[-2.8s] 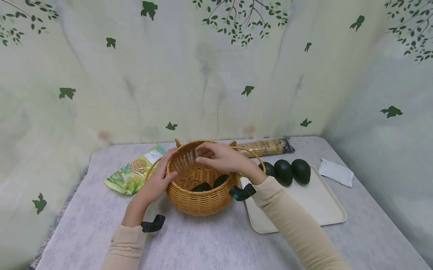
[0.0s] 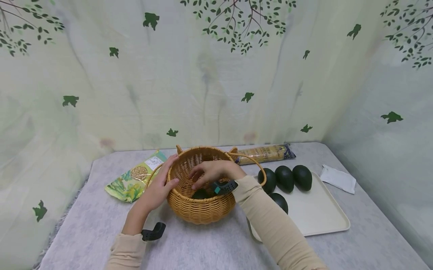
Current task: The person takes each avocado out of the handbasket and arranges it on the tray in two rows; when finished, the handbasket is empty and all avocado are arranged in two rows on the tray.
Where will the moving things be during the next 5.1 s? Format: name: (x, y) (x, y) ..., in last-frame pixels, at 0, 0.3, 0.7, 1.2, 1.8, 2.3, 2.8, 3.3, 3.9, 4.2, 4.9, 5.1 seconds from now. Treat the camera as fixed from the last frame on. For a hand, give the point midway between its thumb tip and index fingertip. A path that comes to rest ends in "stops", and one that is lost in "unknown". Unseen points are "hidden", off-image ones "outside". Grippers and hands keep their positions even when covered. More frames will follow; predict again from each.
dark green avocado: (201, 195) (201, 195) (201, 195) (198, 194) (196, 194) (194, 192) (189, 186) (191, 178) (196, 176) (199, 173) (212, 168) (217, 167)
right hand: (185, 183) (185, 185) (187, 189) (187, 190) (186, 194) (185, 189) (183, 178) (187, 171) (193, 169) (196, 166) (210, 161) (216, 159)

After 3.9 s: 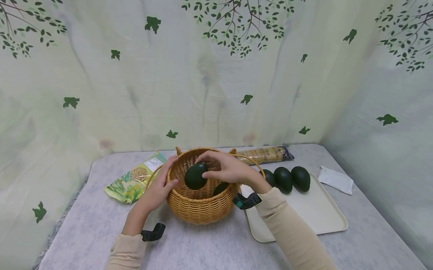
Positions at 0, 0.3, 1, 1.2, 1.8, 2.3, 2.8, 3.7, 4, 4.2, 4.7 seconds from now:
dark green avocado: (196, 176) (199, 173) (212, 169) (217, 167) (236, 165) (250, 168) (266, 171) (285, 180) (289, 185) (293, 187) (298, 195)
right hand: (193, 170) (196, 167) (210, 162) (216, 160) (236, 157) (249, 160) (266, 163) (284, 172) (288, 175) (290, 176) (291, 183)

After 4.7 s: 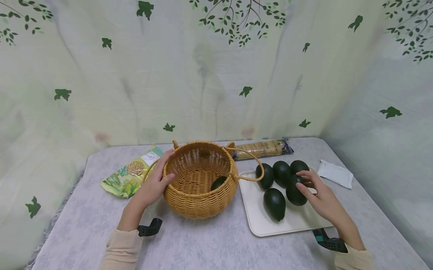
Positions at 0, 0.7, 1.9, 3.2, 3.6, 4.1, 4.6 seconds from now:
dark green avocado: (297, 191) (299, 203) (297, 201) stops
right hand: (290, 178) (285, 188) (286, 190) (274, 168) (261, 157) (244, 152) (219, 149)

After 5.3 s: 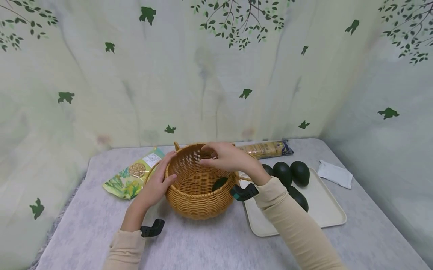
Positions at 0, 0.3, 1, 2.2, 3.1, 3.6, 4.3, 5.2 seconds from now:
dark green avocado: (220, 184) (220, 184) (220, 184) (220, 184) (209, 190) (207, 189) (200, 185) (196, 179)
right hand: (194, 157) (190, 159) (189, 169) (188, 183) (196, 190) (194, 190) (186, 182) (183, 173)

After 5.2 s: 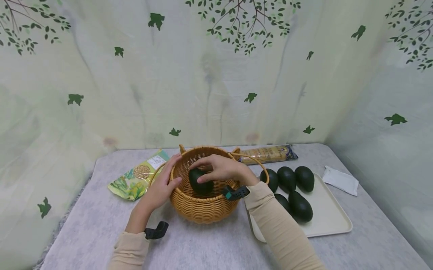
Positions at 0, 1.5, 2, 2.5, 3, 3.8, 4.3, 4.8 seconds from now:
dark green avocado: (201, 181) (207, 170) (225, 164) (244, 164) (265, 170) (298, 182) (315, 190) (322, 200)
right hand: (188, 175) (198, 161) (218, 156) (238, 156) (259, 162) (290, 173) (309, 180) (314, 190)

